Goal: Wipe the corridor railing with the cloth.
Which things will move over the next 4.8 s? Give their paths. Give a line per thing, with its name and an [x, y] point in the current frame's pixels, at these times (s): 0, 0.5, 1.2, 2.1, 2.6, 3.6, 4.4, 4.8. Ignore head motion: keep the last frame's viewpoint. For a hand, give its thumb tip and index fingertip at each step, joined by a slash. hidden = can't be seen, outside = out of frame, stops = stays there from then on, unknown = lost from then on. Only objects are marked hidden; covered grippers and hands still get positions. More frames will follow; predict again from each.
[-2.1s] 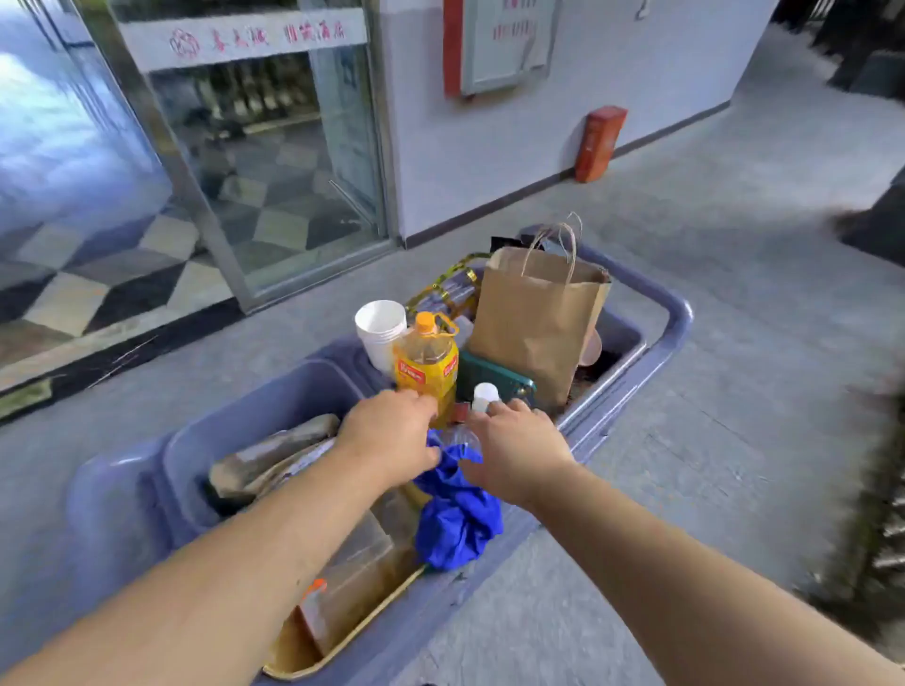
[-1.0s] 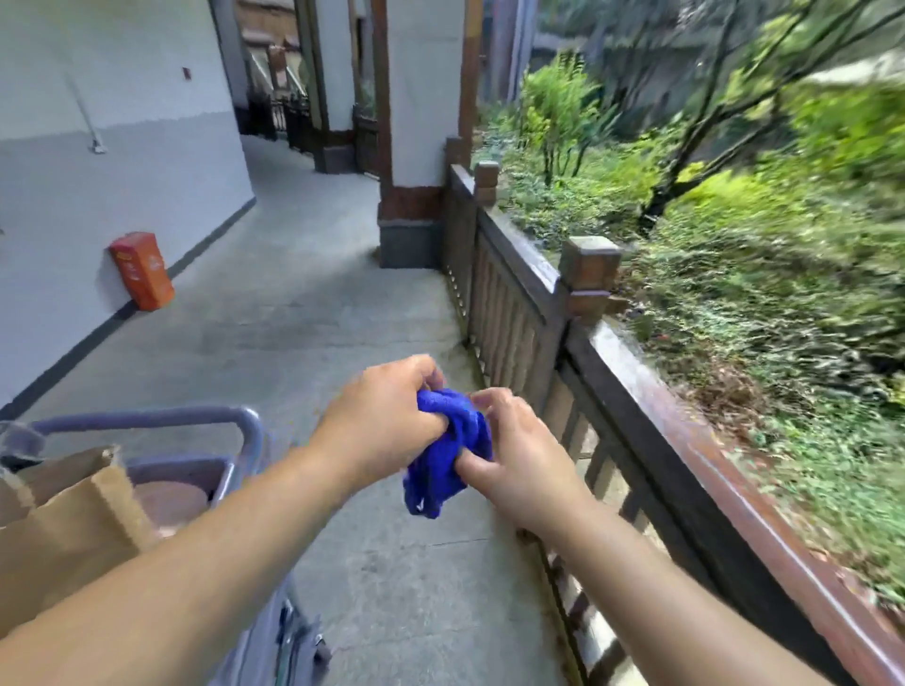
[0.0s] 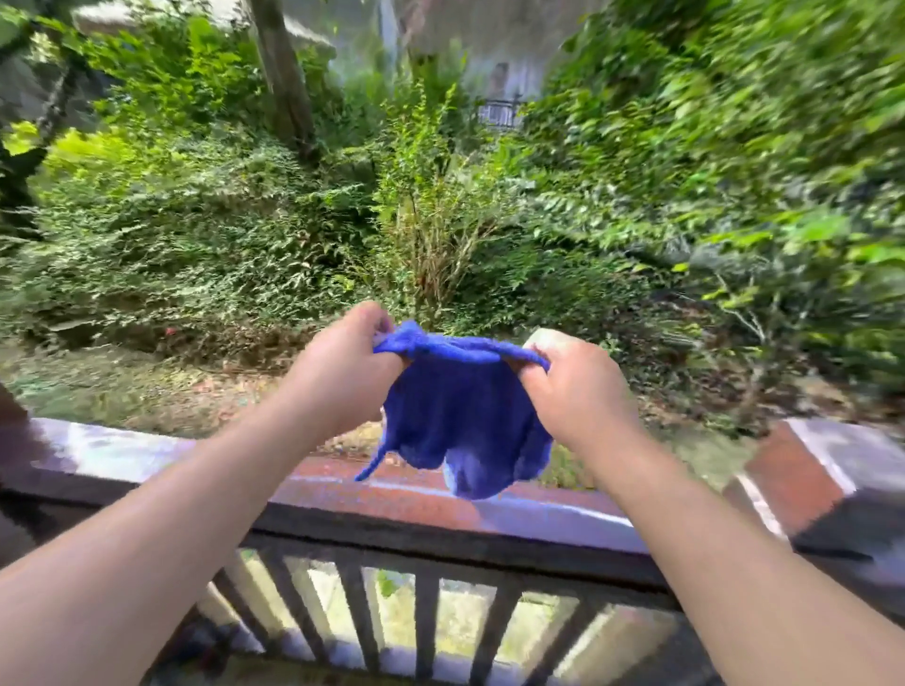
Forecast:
blue cloth: [461, 410] [718, 459] [693, 529] [581, 516] [465, 497] [394, 485] [206, 461] [205, 458]
left hand: [398, 358]/[396, 343] [656, 426]/[661, 409] [700, 549]/[700, 516] [562, 526]/[564, 521] [464, 523]/[445, 508] [375, 491]/[386, 491] [185, 468]/[204, 468] [186, 465]/[204, 465]
right hand: [524, 364]/[535, 377] [798, 427]/[790, 430] [707, 546]/[696, 514] [574, 557]/[598, 478] [540, 556]/[549, 479] [397, 523]/[418, 465] [297, 517]/[326, 453] [220, 503]/[259, 438]

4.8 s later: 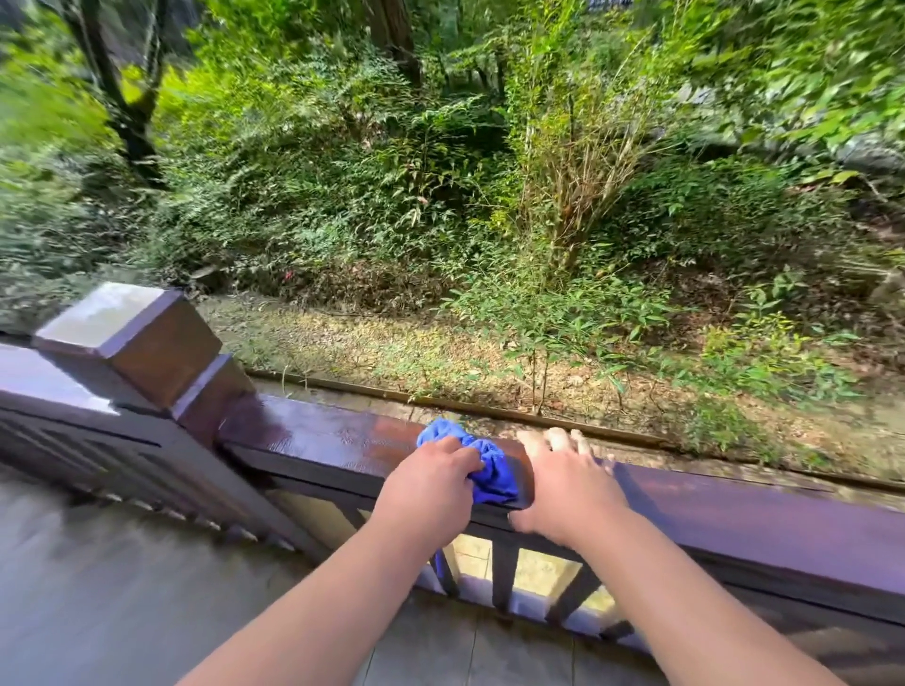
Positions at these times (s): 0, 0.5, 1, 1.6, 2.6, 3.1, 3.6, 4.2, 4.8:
blue cloth: [481, 463] [359, 441] [267, 411] [122, 468] [135, 397] [73, 383] [73, 382] [80, 385] [47, 386]
left hand: [464, 471]/[479, 469] [336, 447]/[355, 444] [241, 423]/[259, 414] [95, 481]/[105, 467] [112, 399]/[132, 402] [54, 381]/[78, 386] [48, 385]/[76, 388] [96, 411]/[125, 411] [26, 382]/[53, 385]
right hand: [509, 518]/[523, 432] [409, 498]/[434, 427] [338, 478]/[371, 413] [140, 493]/[178, 446] [72, 456]/[122, 437] [54, 411]/[101, 353] [87, 414]/[126, 357] [70, 416]/[116, 360] [108, 411]/[127, 376]

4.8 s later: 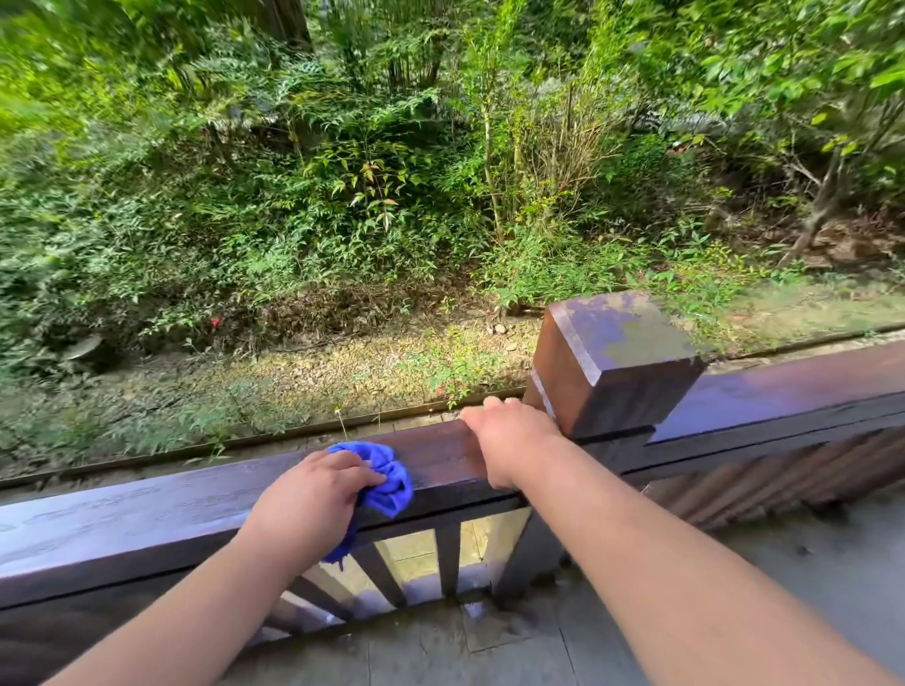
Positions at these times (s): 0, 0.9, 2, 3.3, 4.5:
blue cloth: [376, 480] [246, 500] [466, 503] [27, 535] outside
left hand: [347, 487]/[381, 476] [211, 521]/[248, 502] [510, 449]/[517, 440] outside/[49, 544] outside
right hand: [502, 469]/[474, 427] [345, 519]/[337, 440] [488, 495]/[515, 403] [144, 567]/[158, 463] outside

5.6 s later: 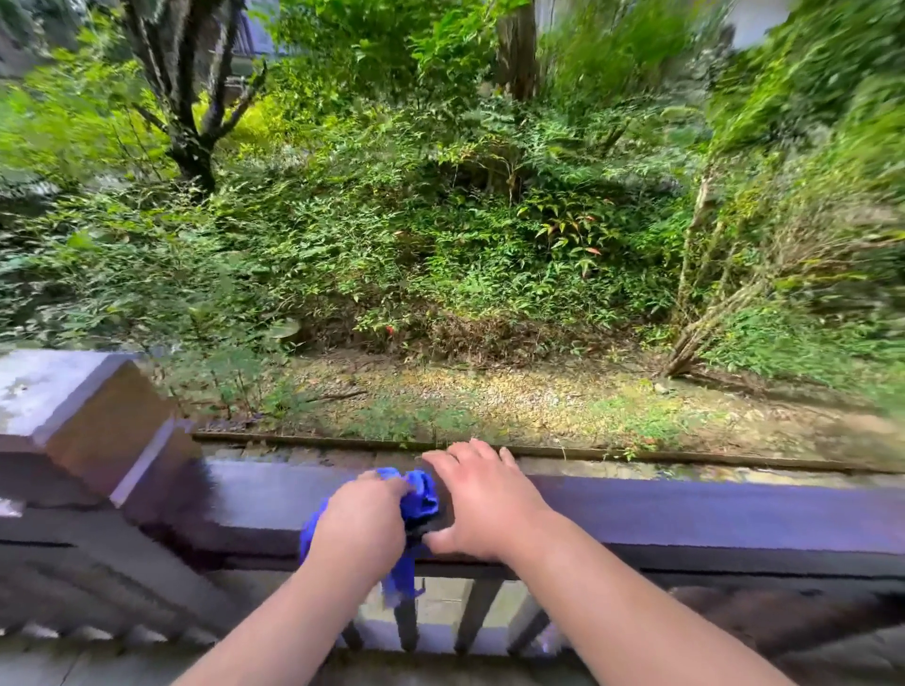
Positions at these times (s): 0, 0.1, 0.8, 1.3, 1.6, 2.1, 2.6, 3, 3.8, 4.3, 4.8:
blue cloth: [410, 501] [451, 496] [718, 494] [787, 489] [853, 490] outside outside outside outside outside outside
left hand: [387, 509]/[410, 486] [440, 506]/[464, 485] [751, 522]/[781, 516] [846, 524]/[878, 531] outside outside outside outside outside outside outside
right hand: [428, 537]/[430, 451] [491, 537]/[492, 450] [822, 557]/[814, 478] [898, 562]/[877, 485] outside outside outside outside outside outside outside

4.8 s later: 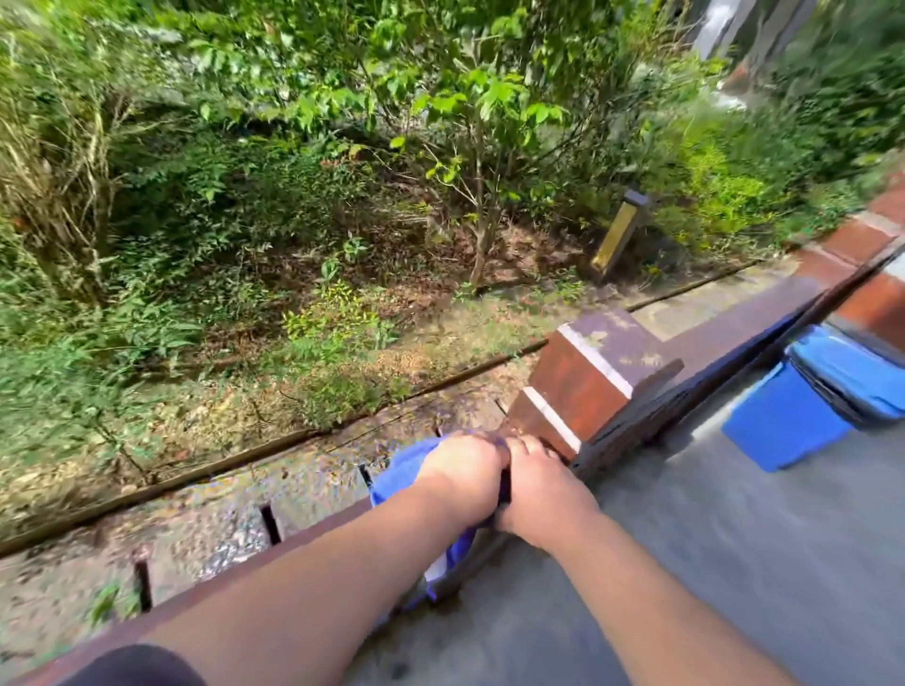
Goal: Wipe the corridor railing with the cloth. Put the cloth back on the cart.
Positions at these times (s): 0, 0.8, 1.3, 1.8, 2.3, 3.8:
blue cloth: [410, 474] [311, 303] [686, 204] outside hidden hidden
left hand: [492, 476]/[500, 465] [302, 239]/[295, 209] [656, 222]/[667, 145] unknown
right hand: [483, 517]/[502, 447] [322, 327]/[293, 312] [742, 189]/[725, 167] outside unknown

